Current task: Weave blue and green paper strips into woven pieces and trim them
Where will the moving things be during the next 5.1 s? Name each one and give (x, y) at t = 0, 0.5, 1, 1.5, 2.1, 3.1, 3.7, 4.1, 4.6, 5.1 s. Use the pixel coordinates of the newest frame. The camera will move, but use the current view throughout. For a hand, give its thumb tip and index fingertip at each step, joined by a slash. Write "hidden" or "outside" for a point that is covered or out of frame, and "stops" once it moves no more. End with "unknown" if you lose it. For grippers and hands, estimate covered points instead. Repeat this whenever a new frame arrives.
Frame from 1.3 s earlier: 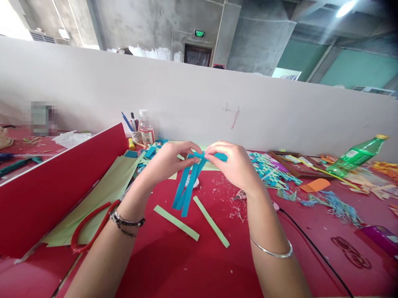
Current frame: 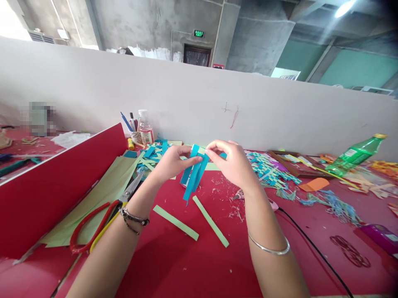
blue paper strips joined to a green strip: (195, 168) (195, 171) (196, 172) (197, 172) (195, 173) (197, 166) (197, 167) (197, 167) (198, 173) (198, 192)
left hand: (202, 158)/(201, 161) (199, 151)/(197, 158) (200, 157)/(196, 163) (202, 157)/(202, 158) (200, 156)/(201, 159) (195, 147)/(193, 155) (196, 146)/(193, 156) (195, 148)/(194, 156) (202, 154)/(199, 160) (197, 177)/(192, 185)
right hand: (208, 151)/(206, 157) (208, 152)/(206, 158) (207, 152)/(206, 158) (204, 154)/(204, 160) (205, 154)/(204, 160) (199, 151)/(197, 157) (198, 151)/(198, 156) unknown

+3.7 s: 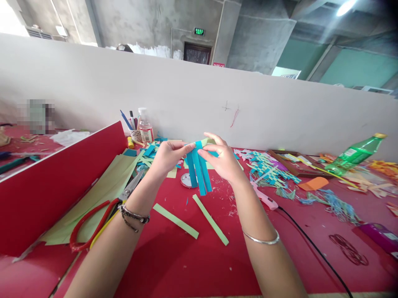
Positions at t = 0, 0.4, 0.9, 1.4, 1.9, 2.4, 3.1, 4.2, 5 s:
blue paper strips joined to a green strip: (198, 165) (197, 166) (199, 171) (199, 190) (181, 220) (146, 254) (180, 272) (197, 241) (196, 242)
light green paper strip: (211, 220) (211, 220) (211, 220) (211, 220) (211, 220) (184, 216) hidden (195, 176) (195, 176)
left hand: (196, 144)/(193, 154) (196, 146)/(194, 154) (203, 152)/(200, 158) (198, 175)/(193, 183) (161, 203)/(156, 206) (118, 248)/(116, 247) (148, 252)/(145, 264) (185, 235)/(182, 241) (184, 253)/(186, 251)

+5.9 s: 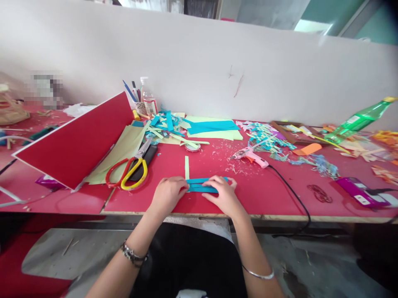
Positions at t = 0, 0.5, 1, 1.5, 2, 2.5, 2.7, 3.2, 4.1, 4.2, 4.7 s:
left hand: (186, 188)/(188, 191) (193, 191)/(187, 190) (199, 191)/(187, 193) (190, 184)/(187, 189) (189, 182)/(186, 190) stops
right hand: (203, 191)/(203, 187) (212, 187)/(209, 191) (211, 185)/(212, 189) (208, 185)/(206, 179) (205, 186)/(206, 183) (202, 186)/(198, 183) (206, 187)/(201, 184) (206, 177)/(201, 175) (205, 187)/(201, 179) (205, 184)/(203, 181) (199, 183)/(199, 182)

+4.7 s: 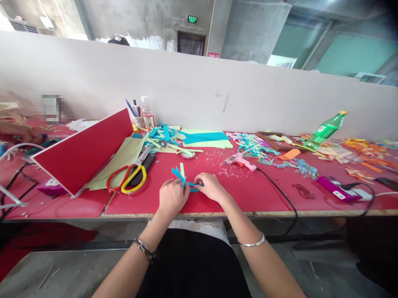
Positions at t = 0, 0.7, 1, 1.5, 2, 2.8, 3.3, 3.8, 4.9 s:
light green paper strip: (192, 151) (192, 151) (192, 151) (192, 151) (192, 151) (192, 151) (184, 150) (190, 138) (206, 192)
right hand: (195, 186)/(195, 185) (197, 179)/(197, 183) (191, 177)/(193, 181) (185, 172)/(182, 172) (193, 171)/(190, 170) (188, 152)/(186, 155) (189, 151)/(191, 149) (194, 145)/(196, 143) (195, 194)/(189, 185)

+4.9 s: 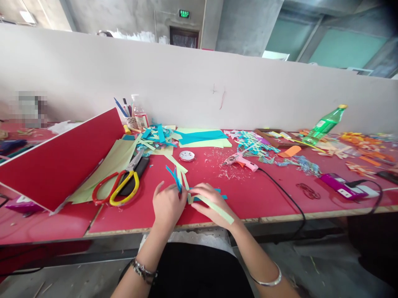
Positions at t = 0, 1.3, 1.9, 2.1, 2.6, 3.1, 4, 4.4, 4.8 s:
light green paper strip: (206, 204) (196, 218) (195, 216) (195, 216) (195, 216) (195, 216) (195, 216) (193, 209) (191, 205)
left hand: (183, 187)/(181, 197) (182, 208)/(190, 201) (185, 208)/(190, 193) (185, 197)/(186, 187) (180, 191)/(184, 188) (180, 192)/(183, 187) (180, 187)/(179, 196) stops
right hand: (194, 203)/(187, 194) (196, 209)/(187, 209) (203, 193)/(198, 187) (201, 191)/(197, 192) (199, 195)/(200, 194) (200, 194)/(200, 193) (201, 217)/(193, 199) (195, 202)/(190, 206) (191, 197)/(192, 202)

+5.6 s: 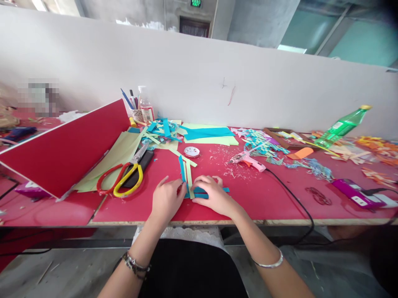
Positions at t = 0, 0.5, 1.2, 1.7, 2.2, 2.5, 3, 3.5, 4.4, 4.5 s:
left hand: (184, 184)/(183, 192) (184, 184)/(184, 191) (185, 188)/(187, 186) (186, 190)/(189, 192) (188, 190)/(188, 192) (190, 192)/(189, 192) (189, 187)/(187, 190) (186, 184)/(183, 195) stops
right hand: (192, 199)/(193, 192) (191, 197)/(192, 193) (204, 185)/(205, 175) (204, 192)/(200, 180) (206, 184)/(199, 184) (194, 177)/(189, 181) (185, 178)/(179, 180) (205, 182)/(202, 179) (208, 182)/(203, 184) (205, 181)/(200, 184)

